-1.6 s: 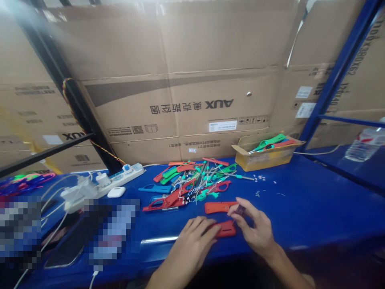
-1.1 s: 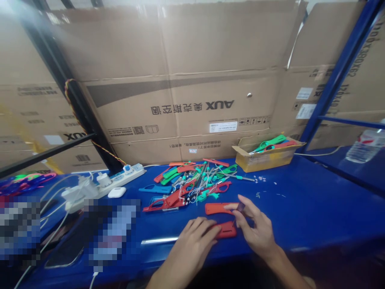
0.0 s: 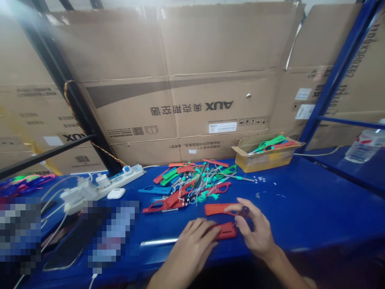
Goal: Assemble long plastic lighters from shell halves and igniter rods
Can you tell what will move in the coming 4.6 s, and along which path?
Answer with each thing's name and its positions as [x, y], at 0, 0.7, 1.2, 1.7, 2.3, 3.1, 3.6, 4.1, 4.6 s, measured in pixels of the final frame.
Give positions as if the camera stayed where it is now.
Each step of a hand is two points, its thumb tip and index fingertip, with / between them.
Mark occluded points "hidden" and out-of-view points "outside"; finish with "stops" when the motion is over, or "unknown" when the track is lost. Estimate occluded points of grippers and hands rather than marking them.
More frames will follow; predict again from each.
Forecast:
right hand: [238, 216]/[237, 199] [232, 218]/[235, 201] [234, 216]/[234, 207] [237, 217]/[238, 201] [238, 216]/[239, 201] [239, 218]/[237, 201] [238, 217]/[237, 201] [241, 215]/[242, 199] [240, 215]/[242, 200]

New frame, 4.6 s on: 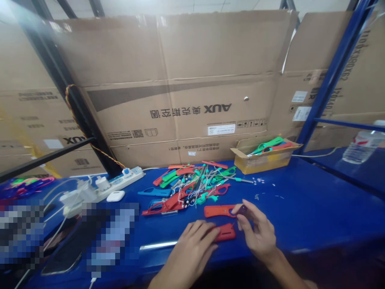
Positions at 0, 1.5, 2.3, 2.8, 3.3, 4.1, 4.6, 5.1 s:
right hand: [239, 216]/[241, 201] [242, 213]/[238, 199] [237, 216]/[234, 203] [239, 218]/[237, 203] [242, 216]/[237, 201] [236, 218]/[233, 205] [238, 218]/[235, 206] [240, 216]/[236, 201]

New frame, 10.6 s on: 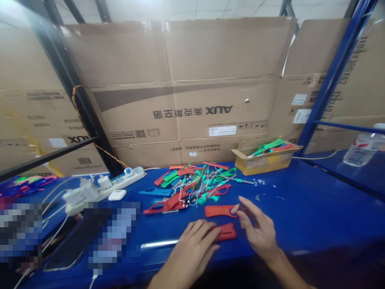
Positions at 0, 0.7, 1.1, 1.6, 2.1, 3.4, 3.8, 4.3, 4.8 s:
right hand: [239, 212]/[237, 197] [242, 212]/[236, 197] [242, 212]/[236, 198] [239, 211]/[237, 197] [242, 213]/[237, 199] [238, 215]/[238, 206] [244, 214]/[239, 205] [240, 212]/[242, 203] [245, 214]/[239, 202]

